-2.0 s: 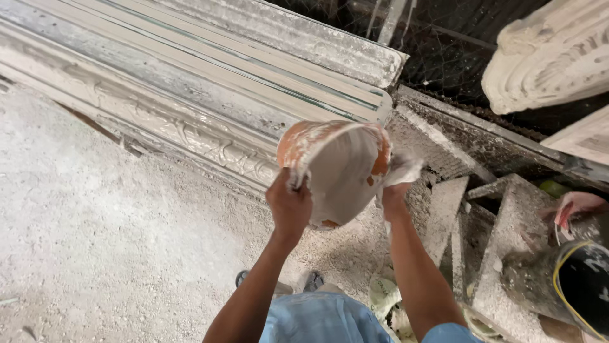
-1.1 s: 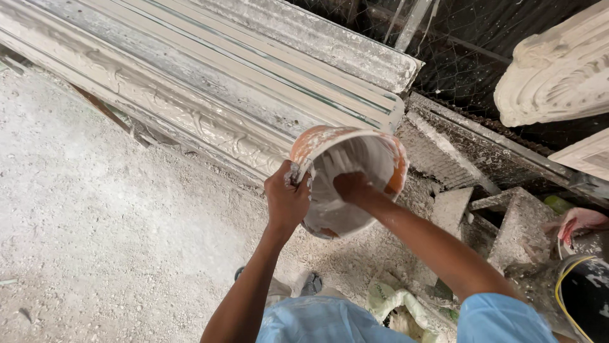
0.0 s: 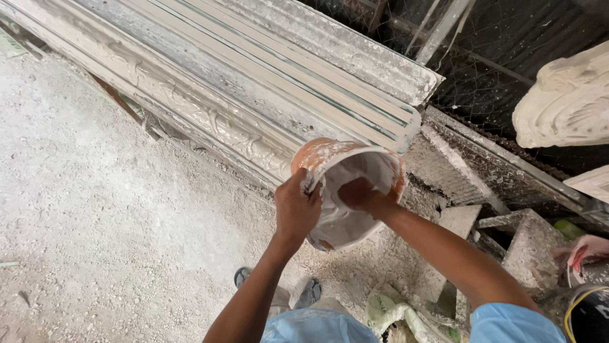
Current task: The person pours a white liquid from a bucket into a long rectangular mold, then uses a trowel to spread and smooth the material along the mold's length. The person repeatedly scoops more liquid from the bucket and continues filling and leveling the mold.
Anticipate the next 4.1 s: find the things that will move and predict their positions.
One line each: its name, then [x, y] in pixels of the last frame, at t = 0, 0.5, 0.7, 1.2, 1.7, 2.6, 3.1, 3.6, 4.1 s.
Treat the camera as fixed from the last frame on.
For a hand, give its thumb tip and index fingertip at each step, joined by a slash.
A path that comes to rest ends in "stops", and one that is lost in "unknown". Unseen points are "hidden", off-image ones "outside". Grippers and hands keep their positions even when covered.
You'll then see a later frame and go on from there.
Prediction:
orange plaster-coated bucket: [349, 191] [365, 164] [364, 171] [307, 160] [141, 154] outside outside outside outside
left hand: [318, 182]/[314, 179] [371, 194]/[364, 191] [367, 203]/[361, 196] [273, 181]/[274, 188] [107, 196]/[109, 209] outside outside outside outside
right hand: [342, 196]/[348, 196] [326, 198]/[323, 202] [329, 196]/[325, 199] [329, 173]/[326, 176] [313, 162]/[311, 165] [171, 84]/[173, 89] [103, 44]/[102, 47] outside/[53, 1] outside

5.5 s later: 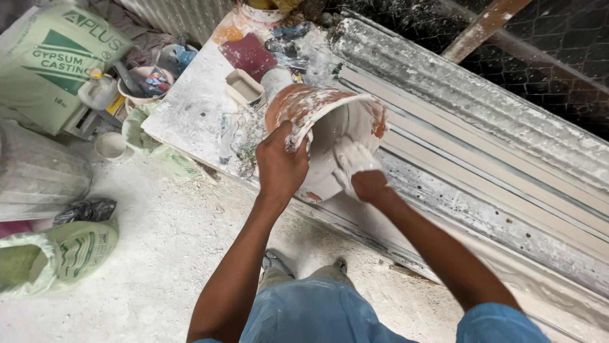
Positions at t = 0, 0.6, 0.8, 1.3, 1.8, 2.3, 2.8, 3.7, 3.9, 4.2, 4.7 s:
orange plaster-coated bucket: [326, 138] [376, 128] [365, 125] [358, 135] [372, 147] [382, 133] [335, 136] [353, 151] [360, 144] [360, 131] [313, 149]
left hand: [304, 136]/[298, 125] [344, 118]/[339, 110] [327, 122]/[323, 116] [319, 138]/[316, 134] [333, 146]/[330, 138] [347, 156]/[343, 151] [298, 151]/[294, 150] [319, 151]/[316, 147] [327, 153]/[323, 146] [319, 136]/[315, 136] [265, 171]/[262, 170]
right hand: [335, 169]/[337, 145] [366, 153]/[349, 153] [373, 169]/[373, 179] [388, 144]/[378, 150] [333, 162]/[338, 160] [335, 157]/[322, 160] [386, 170]/[390, 173] [353, 148]/[348, 135] [376, 136]/[374, 125] [351, 175]/[335, 170] [372, 166]/[378, 177]

